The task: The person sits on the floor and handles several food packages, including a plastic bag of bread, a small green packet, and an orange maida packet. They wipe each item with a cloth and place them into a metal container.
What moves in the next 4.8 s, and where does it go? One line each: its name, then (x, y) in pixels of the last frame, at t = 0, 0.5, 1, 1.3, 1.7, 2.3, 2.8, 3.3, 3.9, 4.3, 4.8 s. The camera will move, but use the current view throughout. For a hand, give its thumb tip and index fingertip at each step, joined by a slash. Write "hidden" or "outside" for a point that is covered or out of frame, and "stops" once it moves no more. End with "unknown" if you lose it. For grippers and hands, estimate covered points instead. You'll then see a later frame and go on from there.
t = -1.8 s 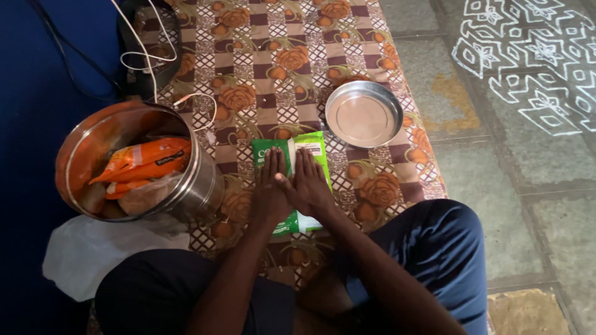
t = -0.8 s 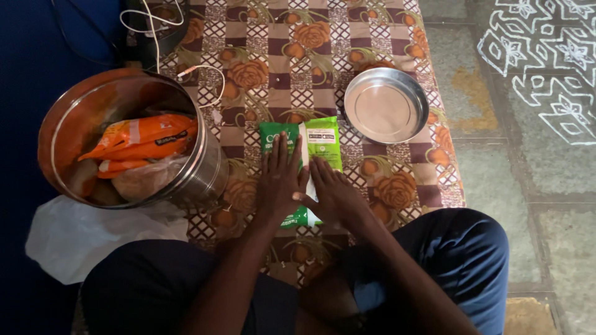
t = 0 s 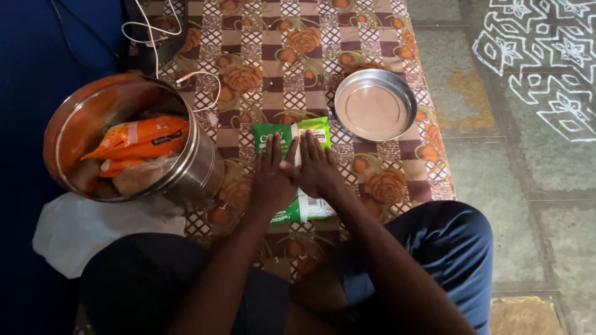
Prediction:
green idli ravva packet: (295, 171) (295, 171) (295, 171) (295, 171) (295, 171) (295, 171) (298, 173) (300, 172) (300, 169) (302, 169) (301, 140)
left hand: (299, 173)/(295, 138) (296, 165)/(266, 143) (294, 204)/(285, 165) (283, 213)/(270, 173) (282, 215)/(268, 171) (277, 211)/(268, 168) (277, 187)/(255, 150) (281, 178)/(276, 179) (270, 175)/(270, 177) (264, 165)/(265, 166) (272, 151)/(288, 157)
right hand: (282, 164)/(304, 135) (306, 162)/(332, 139) (326, 174)/(344, 142) (283, 222)/(289, 177) (278, 224)/(276, 172) (284, 236)/(281, 176) (323, 211)/(332, 178) (321, 184)/(336, 161) (277, 229)/(280, 184) (285, 209)/(282, 178) (355, 153)/(336, 149)

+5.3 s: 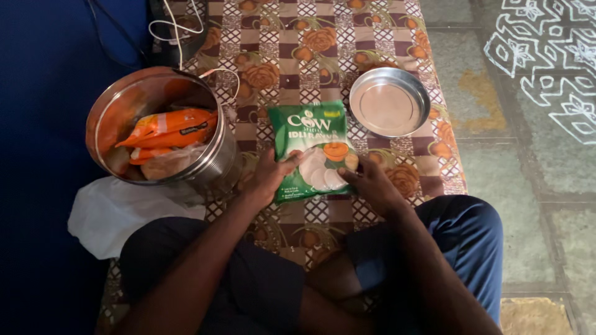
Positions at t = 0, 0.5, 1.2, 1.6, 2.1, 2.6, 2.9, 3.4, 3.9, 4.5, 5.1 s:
left hand: (298, 157)/(298, 157) (296, 154)/(288, 125) (301, 186)/(284, 147) (310, 190)/(332, 164) (309, 167)/(284, 122) (315, 161)/(307, 131) (319, 156)/(306, 122) (302, 150)/(275, 123) (320, 157)/(298, 127) (294, 179)/(294, 132) (296, 207)/(285, 138)
right hand: (339, 172)/(335, 170) (350, 152)/(354, 139) (319, 172)/(348, 149) (317, 191)/(346, 158) (313, 191)/(350, 159) (312, 191)/(346, 161) (314, 190)/(346, 159) (314, 191)/(348, 160) (312, 191)/(347, 159) (289, 197)/(305, 160) (307, 152)/(336, 126)

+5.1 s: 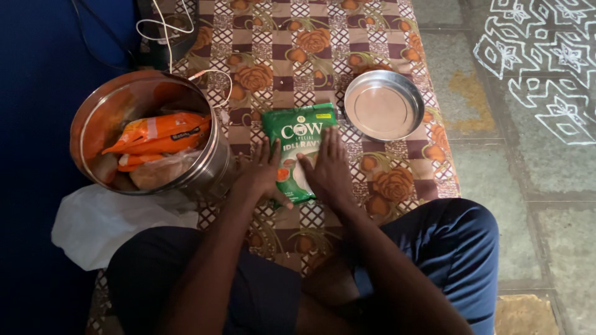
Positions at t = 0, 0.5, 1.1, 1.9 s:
right hand: (299, 155)/(329, 129) (279, 175)/(285, 145) (290, 133)/(321, 108) (284, 162)/(299, 127)

